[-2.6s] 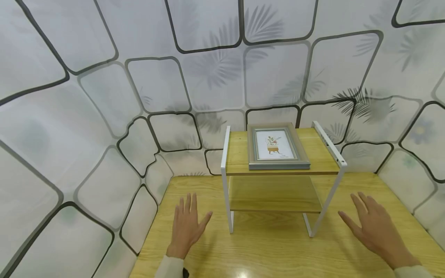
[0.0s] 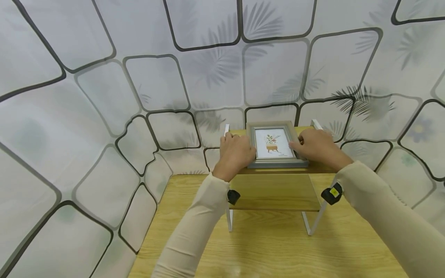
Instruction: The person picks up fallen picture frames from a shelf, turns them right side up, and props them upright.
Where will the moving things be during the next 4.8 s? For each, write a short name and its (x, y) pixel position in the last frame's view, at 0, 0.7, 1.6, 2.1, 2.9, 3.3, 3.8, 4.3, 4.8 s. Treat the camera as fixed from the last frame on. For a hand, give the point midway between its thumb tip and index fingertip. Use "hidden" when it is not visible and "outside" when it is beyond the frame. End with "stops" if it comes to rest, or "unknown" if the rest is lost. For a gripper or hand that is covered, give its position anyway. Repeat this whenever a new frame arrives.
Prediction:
silver picture frame with plant print: (274, 144) (275, 138) (277, 124) (277, 118) stops
left hand: (247, 151) (246, 145) (252, 130) (251, 126) (251, 129) stops
right hand: (296, 148) (296, 144) (299, 126) (300, 120) (302, 119) (303, 120) (307, 111) (290, 91) (260, 93)

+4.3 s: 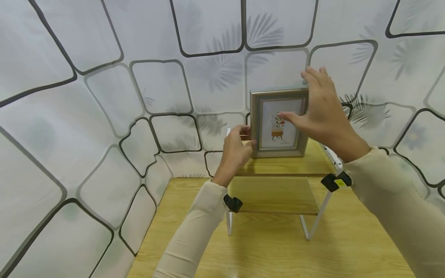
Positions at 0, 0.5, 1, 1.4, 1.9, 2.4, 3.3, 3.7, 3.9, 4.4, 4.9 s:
left hand: (253, 134) (253, 134) (255, 137) (258, 139) (263, 142) (268, 144) (269, 143) (271, 147) (272, 148) stops
right hand: (291, 96) (262, 97) (260, 97) (259, 97) (261, 95) (266, 95) (272, 94) (274, 94) stops

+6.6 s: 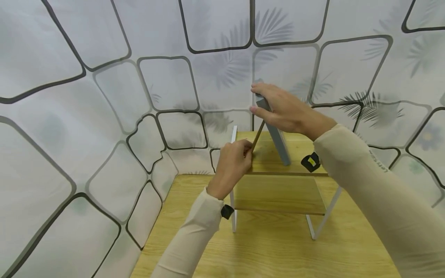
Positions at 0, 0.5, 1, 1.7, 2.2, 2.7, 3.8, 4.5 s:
silver picture frame with plant print: (273, 126) (273, 125) (272, 125) (271, 125) (274, 124) (278, 124) (284, 123) (287, 123)
left hand: (253, 149) (255, 139) (276, 140) (280, 142) (279, 143) (274, 144) (265, 136) (262, 132)
right hand: (251, 98) (252, 93) (255, 79) (256, 83) (263, 86) (268, 85) (288, 81) (301, 83)

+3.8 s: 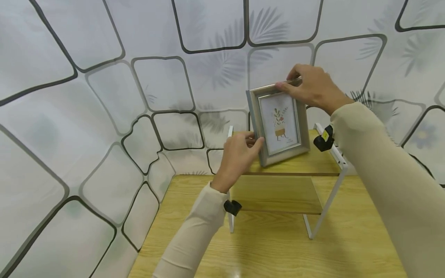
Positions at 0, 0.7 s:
right hand: (283, 81) (295, 83)

